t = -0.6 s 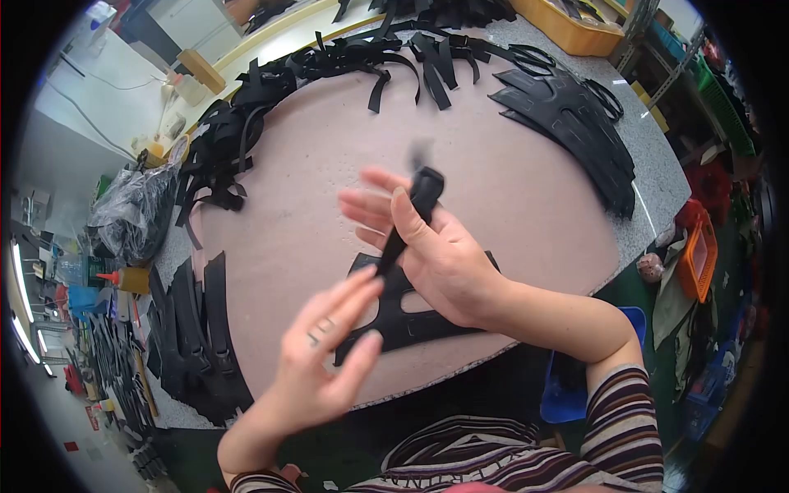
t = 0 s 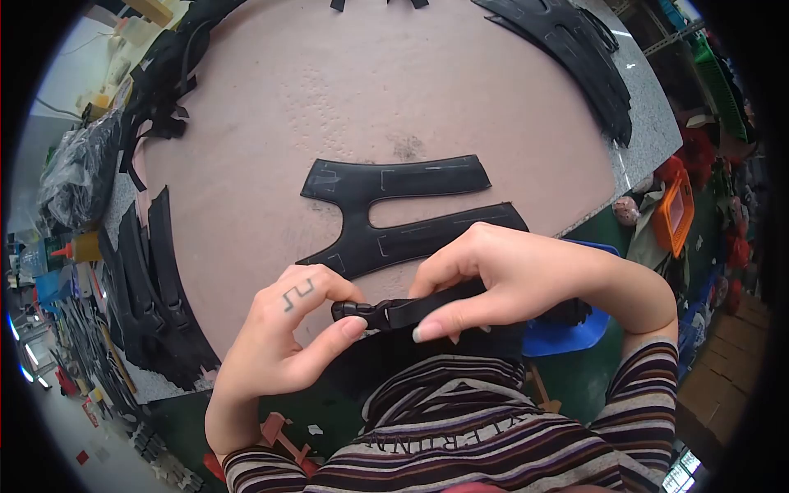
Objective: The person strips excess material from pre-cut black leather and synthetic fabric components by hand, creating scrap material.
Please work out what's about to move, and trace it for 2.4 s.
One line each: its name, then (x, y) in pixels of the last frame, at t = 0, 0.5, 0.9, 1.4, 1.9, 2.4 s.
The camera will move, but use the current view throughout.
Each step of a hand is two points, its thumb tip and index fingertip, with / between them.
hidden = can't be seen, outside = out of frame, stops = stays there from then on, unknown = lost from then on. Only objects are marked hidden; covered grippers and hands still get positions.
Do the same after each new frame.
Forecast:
black webbing strap with buckle: (425, 308) (425, 344) (404, 240) (404, 241) (419, 242) (459, 232)
left hand: (358, 330)/(353, 308) (392, 366)/(388, 347) (368, 266)/(353, 239) (367, 268)/(357, 235) (358, 278)/(394, 239) (377, 268)/(396, 235)
right hand: (423, 338)/(433, 323) (428, 347)/(439, 350) (425, 237)/(438, 234) (429, 237)/(441, 233) (440, 241)/(458, 229) (515, 224)/(536, 235)

